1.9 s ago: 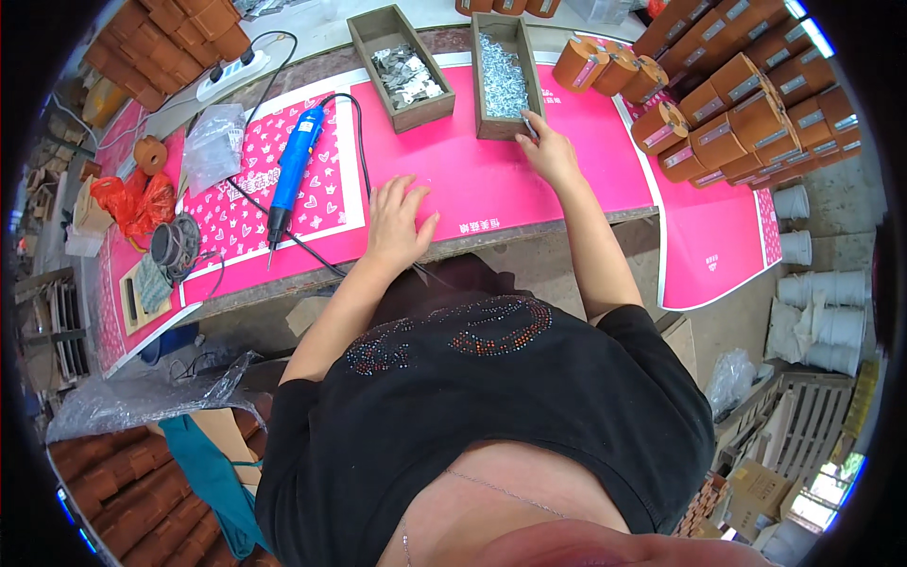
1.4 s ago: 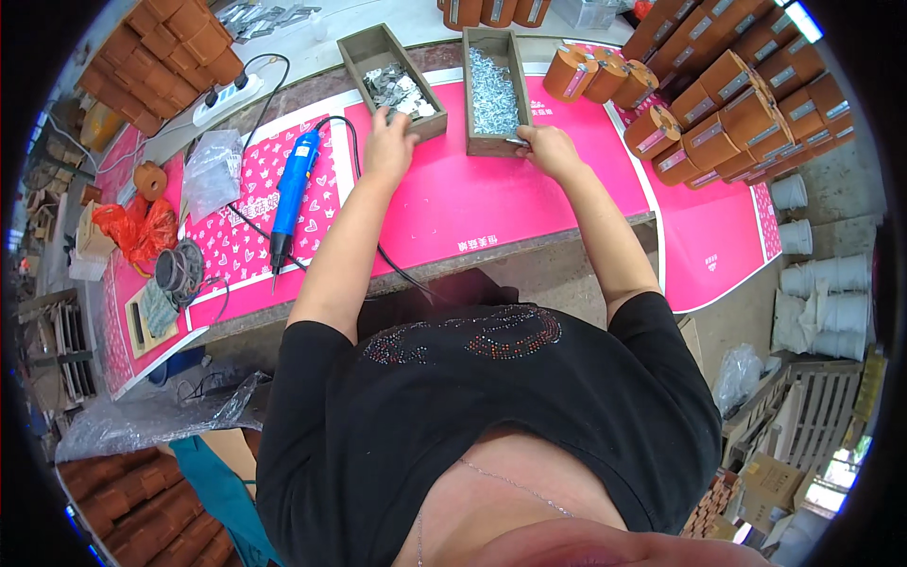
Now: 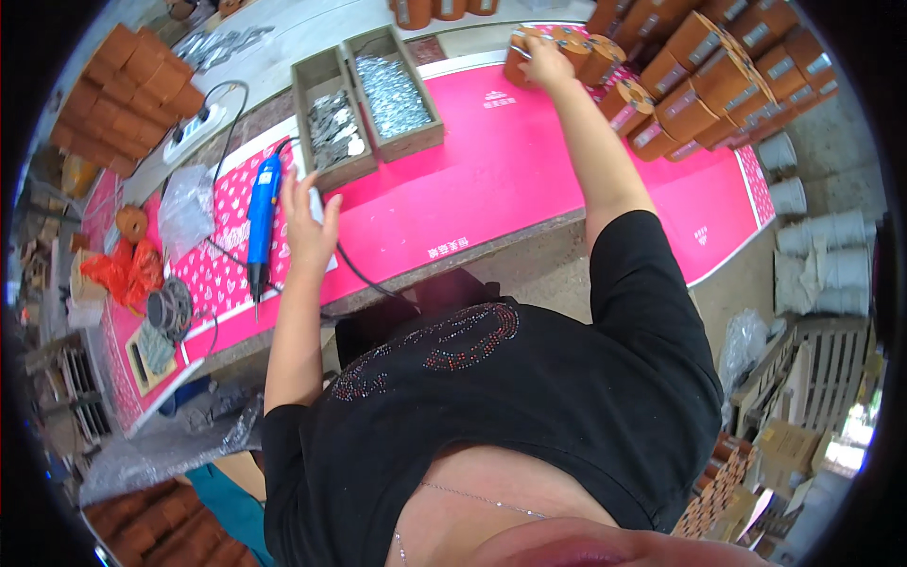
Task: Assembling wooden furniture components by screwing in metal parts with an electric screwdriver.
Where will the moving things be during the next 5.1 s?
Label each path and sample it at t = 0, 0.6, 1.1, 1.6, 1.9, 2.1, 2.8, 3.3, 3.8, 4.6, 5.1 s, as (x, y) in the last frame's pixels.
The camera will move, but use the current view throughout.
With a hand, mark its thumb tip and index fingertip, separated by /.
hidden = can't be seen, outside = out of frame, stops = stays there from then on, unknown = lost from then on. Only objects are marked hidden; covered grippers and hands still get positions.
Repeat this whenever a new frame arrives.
small red-handled screwdriver: (440, 144) (446, 192) (467, 224) (468, 193) (464, 192) (461, 196) (410, 227) hidden hidden hidden (428, 204)
brown wooden cylinder leg: (526, 58) (418, 184) (391, 228) (400, 222) (400, 220) (397, 222) (393, 226) (395, 221) (385, 220) (394, 221) (396, 223)
left hand: (337, 197)/(316, 174) (371, 251)/(345, 225) (424, 250)/(397, 219) (432, 233)/(408, 226) (424, 236)/(406, 228) (422, 237)/(406, 228) (427, 233)/(407, 225) (429, 234)/(413, 227) (419, 233)/(410, 219) (424, 239)/(408, 222) (418, 247)/(402, 229)
right hand: (524, 62)/(526, 39) (447, 200)/(428, 173) (461, 243)/(458, 209) (441, 191)/(455, 175) (456, 151)/(463, 161) (452, 145)/(460, 165) (406, 161)/(418, 198) (388, 192)/(409, 219) (365, 222)/(388, 220) (390, 188)/(404, 210) (458, 138)/(447, 174)

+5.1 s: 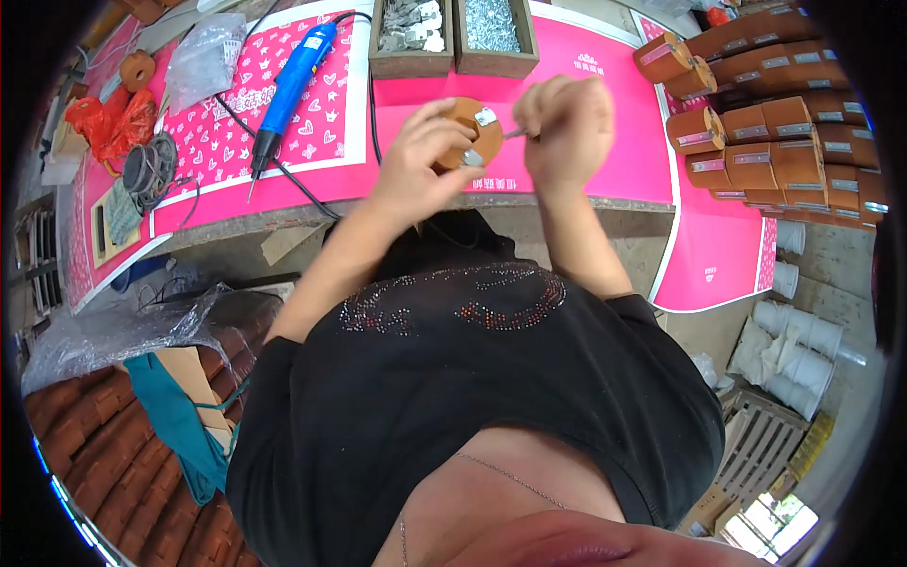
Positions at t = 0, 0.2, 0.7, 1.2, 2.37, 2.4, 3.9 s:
small red-handled screwdriver: (527, 132) (551, 124) (493, 117) (475, 116) (476, 119) (477, 118) hidden
brown wooden cylinder leg: (466, 136) (452, 135) (455, 129) (456, 129) (448, 134) (449, 133) (454, 126)
left hand: (474, 171)/(465, 146) (439, 165)/(444, 133) (483, 153)/(457, 135) (484, 150)/(458, 134) (482, 157)/(456, 134) (483, 156)/(457, 132) (471, 156)/(452, 136)
right hand: (595, 83)/(561, 111) (608, 70)/(575, 96) (534, 56)/(508, 87) (470, 67)/(466, 54) (465, 59)/(466, 49) (467, 55)/(464, 48) (495, 72)/(491, 77)

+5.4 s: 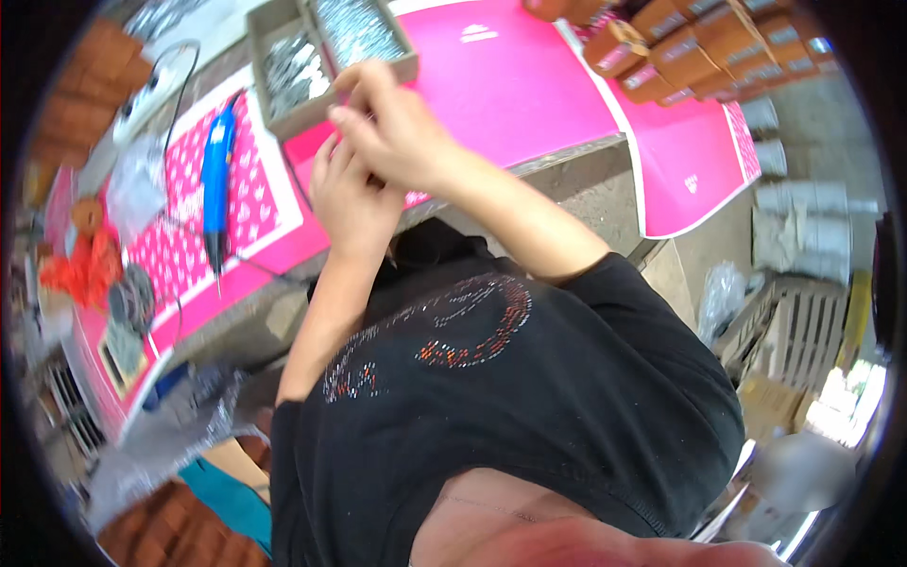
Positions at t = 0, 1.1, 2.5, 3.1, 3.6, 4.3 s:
brown wooden cylinder leg: (374, 167) hidden (466, 68) (644, 24) stops
left hand: (403, 160)/(383, 130) (403, 159)/(369, 119) (368, 197)/(323, 156) (356, 193)/(338, 174) stops
right hand: (330, 113)/(343, 87) (339, 102)/(349, 92) (463, 98)/(479, 49) (637, 10)/(662, 11) (641, 16)/(670, 14) outside

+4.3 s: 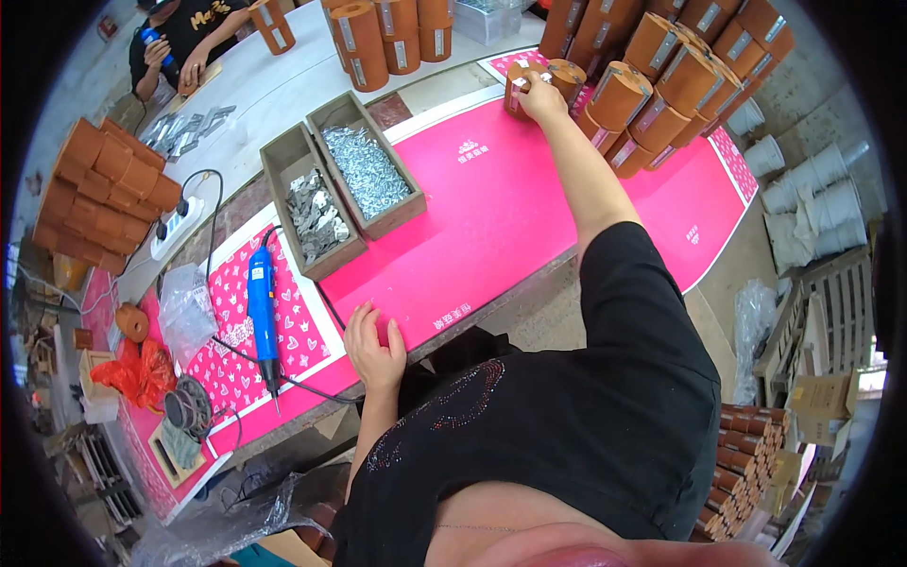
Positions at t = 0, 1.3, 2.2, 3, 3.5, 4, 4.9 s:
small red-handled screwdriver: hidden (419, 335) hidden hidden (413, 336) (406, 353) (448, 295)
brown wooden cylinder leg: (524, 88) (400, 330) (389, 340) (394, 333) (392, 338) (394, 336) (404, 325)
left hand: (390, 322)/(376, 312) (435, 340)/(414, 322) (424, 332)/(416, 332) (432, 340)/(415, 329) (432, 335)/(418, 329) (432, 339)/(415, 331) (434, 332)/(413, 319)
right hand: (511, 97)/(525, 76) (398, 280)/(388, 259) (372, 322)/(368, 301) (385, 326)/(384, 340) (393, 289)/(388, 279) (383, 303)/(384, 304) (458, 230)/(454, 237)

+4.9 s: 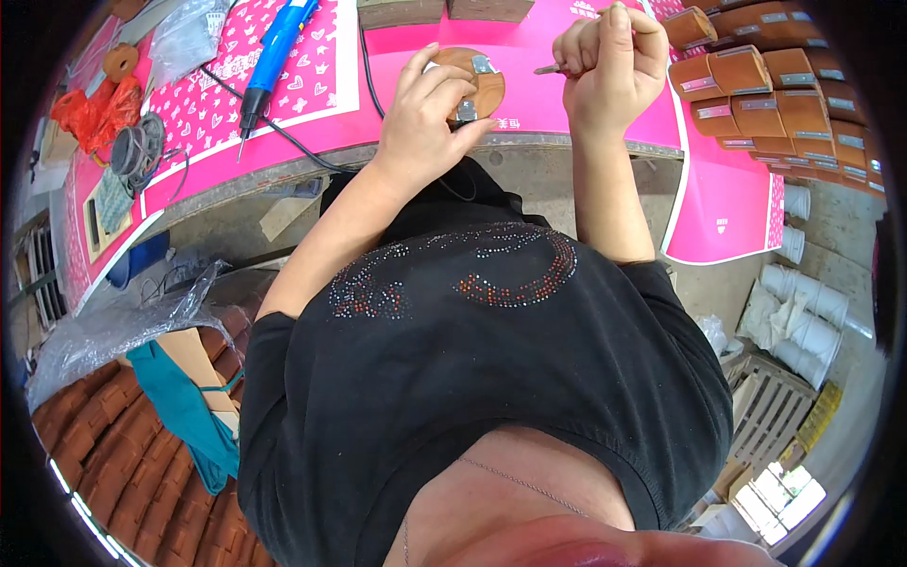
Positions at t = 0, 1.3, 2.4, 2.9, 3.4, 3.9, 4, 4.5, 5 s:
small red-handled screwdriver: (558, 68) (571, 97) (477, 68) (459, 71) (461, 74) (456, 74) (469, 52) (466, 63) (460, 70)
brown wooden cylinder leg: (466, 86) (416, 71) (444, 82) (448, 84) stops
left hand: (484, 120)/(472, 93) (421, 95)/(420, 58) (476, 101)/(446, 77) (478, 98)/(451, 68) (475, 103)/(448, 77) (480, 98)/(451, 70) (478, 96)/(455, 65) (478, 99)/(448, 64) (474, 101)/(440, 72)
right hand: (618, 16)/(607, 19) (612, 44)/(606, 52) outside/(501, 7) (436, 6)/outside (446, 6)/(445, 9) (424, 26)/(436, 2) (420, 34)/(438, 8) (443, 11)/outside outside/(455, 6)

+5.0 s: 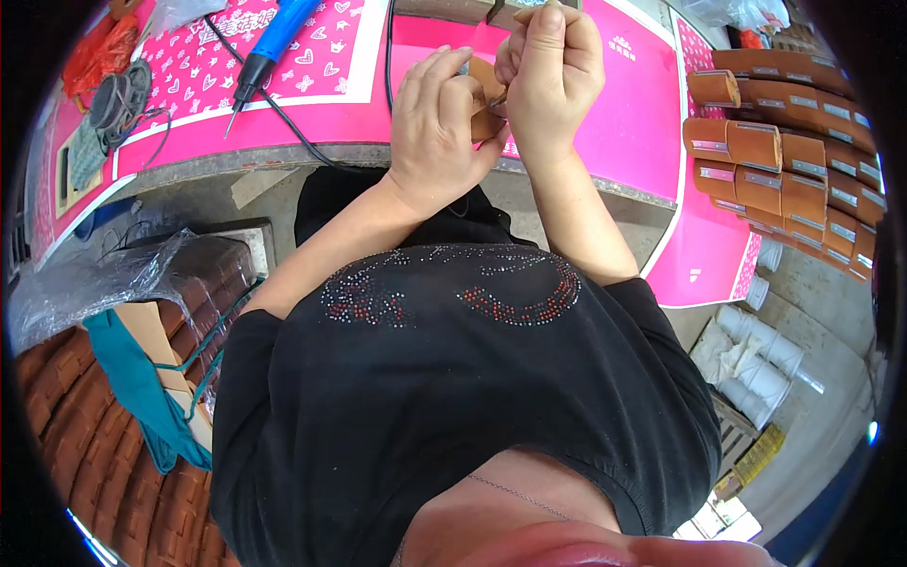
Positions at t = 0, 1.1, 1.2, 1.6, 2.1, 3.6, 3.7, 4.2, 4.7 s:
brown wooden cylinder leg: (476, 99) (457, 102) (459, 105) (485, 90) (811, 158) stops
brown wooden cylinder leg: (714, 88) (714, 88) (714, 88) (714, 88) (714, 88) (711, 90) (706, 91) (695, 64) (488, 105)
left hand: (499, 124)/(477, 89) (460, 135)/(414, 49) (406, 113)/(354, 57) (395, 100)/(379, 60) (410, 108)/(402, 78) (411, 115)/(407, 94) (410, 119)/(407, 99) (416, 117)/(411, 94) (507, 153)/(507, 69)
right hand: (544, 16)/(519, 24) (528, 67)/(514, 42) (464, 174)/(461, 102) (475, 141)/(495, 98) (823, 158)/(835, 161) (724, 76)/(733, 83) (703, 72)/(722, 85) (693, 73)/(716, 70) (493, 150)/(498, 109)

